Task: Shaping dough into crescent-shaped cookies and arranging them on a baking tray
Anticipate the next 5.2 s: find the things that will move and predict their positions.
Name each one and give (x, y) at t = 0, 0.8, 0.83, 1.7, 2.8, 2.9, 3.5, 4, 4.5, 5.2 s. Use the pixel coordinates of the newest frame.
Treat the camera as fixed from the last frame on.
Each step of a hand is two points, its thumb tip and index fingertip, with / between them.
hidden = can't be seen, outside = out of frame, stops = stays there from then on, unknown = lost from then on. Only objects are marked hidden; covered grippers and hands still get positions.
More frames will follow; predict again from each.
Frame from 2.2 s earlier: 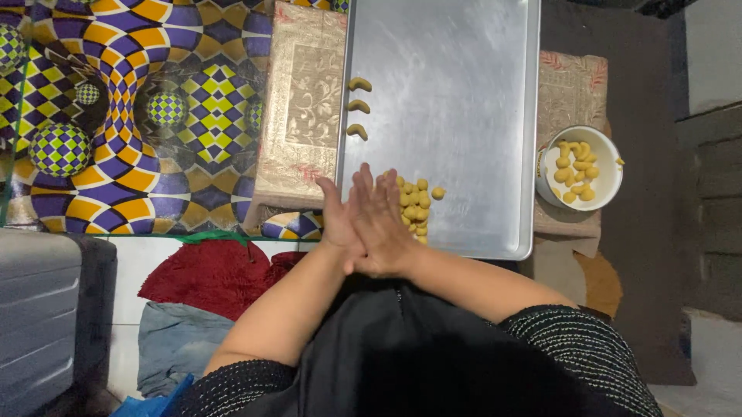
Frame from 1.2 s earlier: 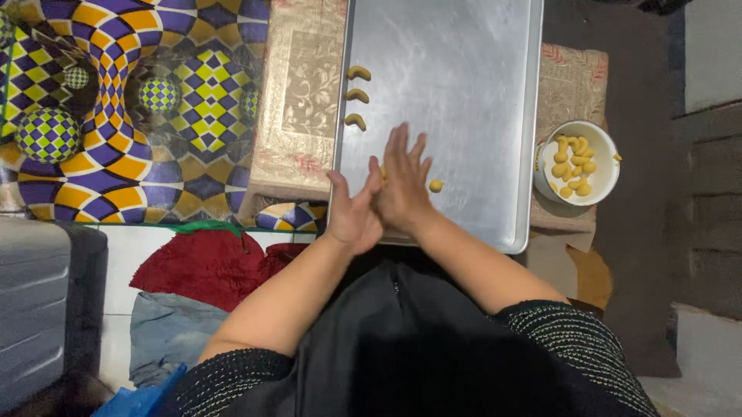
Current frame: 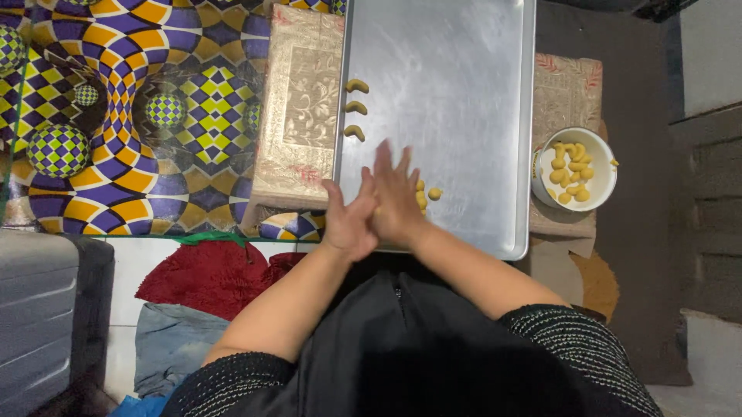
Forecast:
yellow dough piece: (377, 210) hidden hidden (365, 213) hidden hidden (367, 204) (395, 151) (388, 154) (378, 151)
left hand: (318, 183)/(374, 161) (322, 194)/(364, 159) (322, 190)/(366, 154) (315, 178)/(375, 145) (358, 173)/(359, 165) (358, 174)/(357, 165) (339, 173)/(347, 174) (340, 173)/(345, 181) (342, 173)/(352, 174) (340, 176)/(347, 174)
right hand: (369, 192)/(382, 146) (355, 196)/(392, 134) (353, 202)/(389, 138) (348, 216)/(369, 148) (368, 207)/(364, 197) (368, 207)/(367, 197) (371, 207)/(368, 194) (392, 156)/(396, 144) (384, 158)/(388, 148) (377, 156)/(381, 146)

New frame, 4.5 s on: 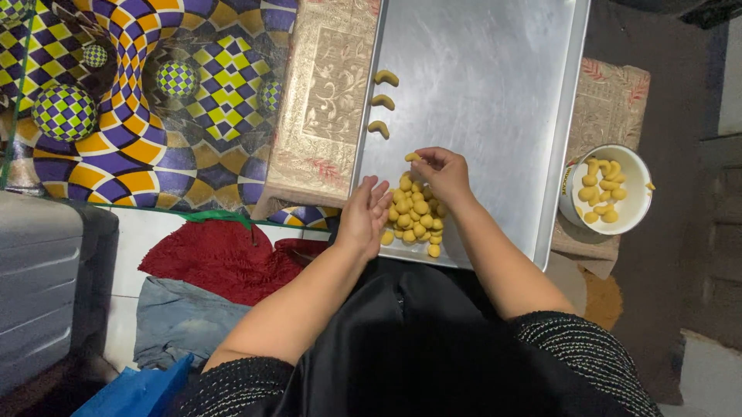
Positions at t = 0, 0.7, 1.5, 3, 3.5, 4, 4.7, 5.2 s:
yellow dough piece: (413, 158) (403, 153) (374, 151) stops
left hand: (366, 177)/(373, 176) (362, 179)/(369, 176) (361, 179)/(356, 176) (375, 178)/(411, 187) (356, 222)/(385, 179) (341, 183)/(404, 174) (367, 197)/(425, 189) (367, 190)/(408, 189)
right hand: (409, 162)/(415, 152) (402, 159)/(407, 148) (378, 161)/(383, 142) (374, 222)/(383, 205) (360, 239)/(383, 174) (382, 194)/(409, 149) (371, 238)/(407, 171) (370, 262)/(396, 194)

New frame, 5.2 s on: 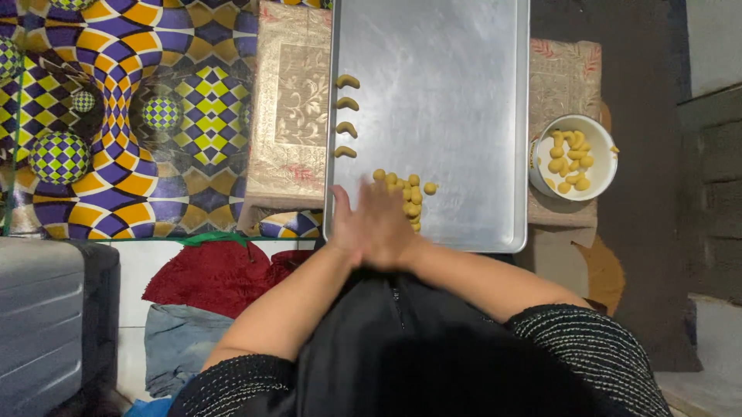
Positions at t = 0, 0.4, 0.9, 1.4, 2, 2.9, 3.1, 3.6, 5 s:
left hand: (334, 183)/(377, 179) (321, 184)/(384, 166) (330, 177)/(373, 150) (342, 176)/(386, 163) (430, 155)/(479, 159) (428, 176)/(487, 165) (423, 182)/(466, 173) (415, 186)/(463, 181) (396, 197)/(432, 180)
right hand: (351, 254)/(365, 185) (371, 221)/(376, 163) (346, 241)/(359, 176) (359, 234)/(376, 174) (421, 218)/(465, 153) (451, 208)/(470, 162) (424, 218)/(455, 166) (413, 261)/(452, 175) (426, 219)/(451, 168)

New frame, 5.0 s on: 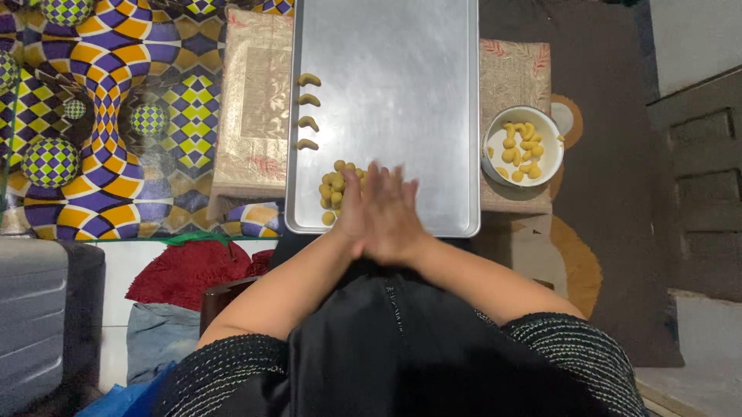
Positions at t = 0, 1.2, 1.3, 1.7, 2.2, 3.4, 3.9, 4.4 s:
yellow dough piece: hidden hidden (374, 215) (368, 215) (366, 200) (346, 101) (335, 83) (338, 84)
left hand: (343, 177)/(382, 163) (339, 171)/(392, 156) (339, 165)/(395, 151) (336, 159)/(403, 158) (323, 167)/(373, 165) (310, 140)/(314, 134) (319, 148)/(322, 143) (323, 150)/(326, 147)
right hand: (373, 197)/(394, 149) (370, 184)/(410, 136) (356, 210)/(392, 152) (351, 217)/(382, 152) (364, 214)/(364, 194) (350, 107)/(352, 98) (340, 90)/(343, 79) (365, 130)/(369, 115)

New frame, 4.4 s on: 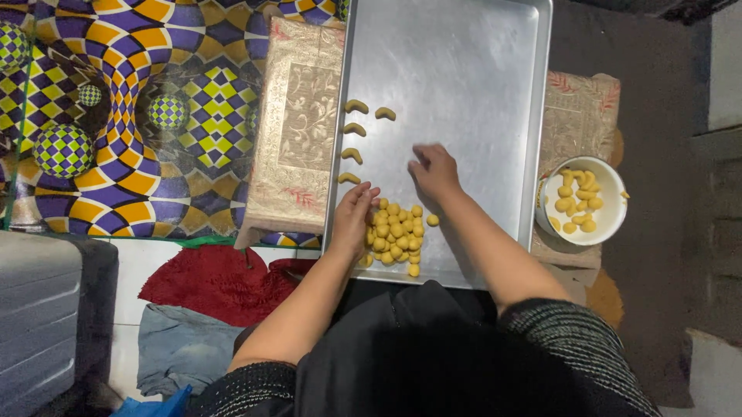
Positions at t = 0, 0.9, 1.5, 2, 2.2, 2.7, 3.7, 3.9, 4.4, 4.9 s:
yellow dough piece: (432, 220) (435, 270) (429, 275) (424, 271) (422, 270) hidden hidden hidden (415, 269) (414, 271)
left hand: (367, 190)/(368, 183) (410, 216)/(463, 229) (393, 225)/(448, 221) (401, 248)/(441, 229) (385, 224)/(436, 209) (392, 232)/(449, 227) (385, 227)/(453, 228) (390, 229)/(441, 223) (383, 230)/(422, 208) (384, 236)/(424, 214)
right hand: (409, 164)/(414, 147) (433, 256)/(441, 206) (407, 286)/(433, 214) (428, 259)/(454, 199) (401, 282)/(429, 212) (424, 255)/(451, 199) (406, 261)/(437, 207) (384, 267)/(414, 213) (397, 267)/(426, 210) (403, 256)/(443, 204)

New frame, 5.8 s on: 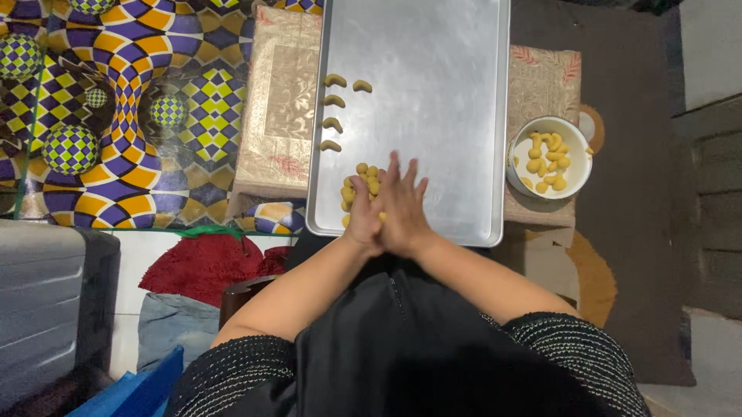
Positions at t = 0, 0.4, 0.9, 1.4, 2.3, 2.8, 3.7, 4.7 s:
yellow dough piece: (383, 215) (382, 209) (381, 200) (373, 156) (363, 102) (354, 93) stops
left hand: (348, 170)/(392, 158) (348, 166)/(402, 155) (340, 170)/(383, 168) (395, 178)/(385, 162) (363, 174)/(361, 163) (364, 174)/(363, 165) (358, 166)/(359, 162) (313, 173)/(344, 150)
right hand: (367, 210)/(397, 160) (367, 216)/(400, 152) (379, 212)/(382, 194) (390, 211)/(390, 211) (368, 116)/(372, 107) (362, 107)/(366, 98) (378, 200)/(372, 183) (322, 207)/(346, 151)

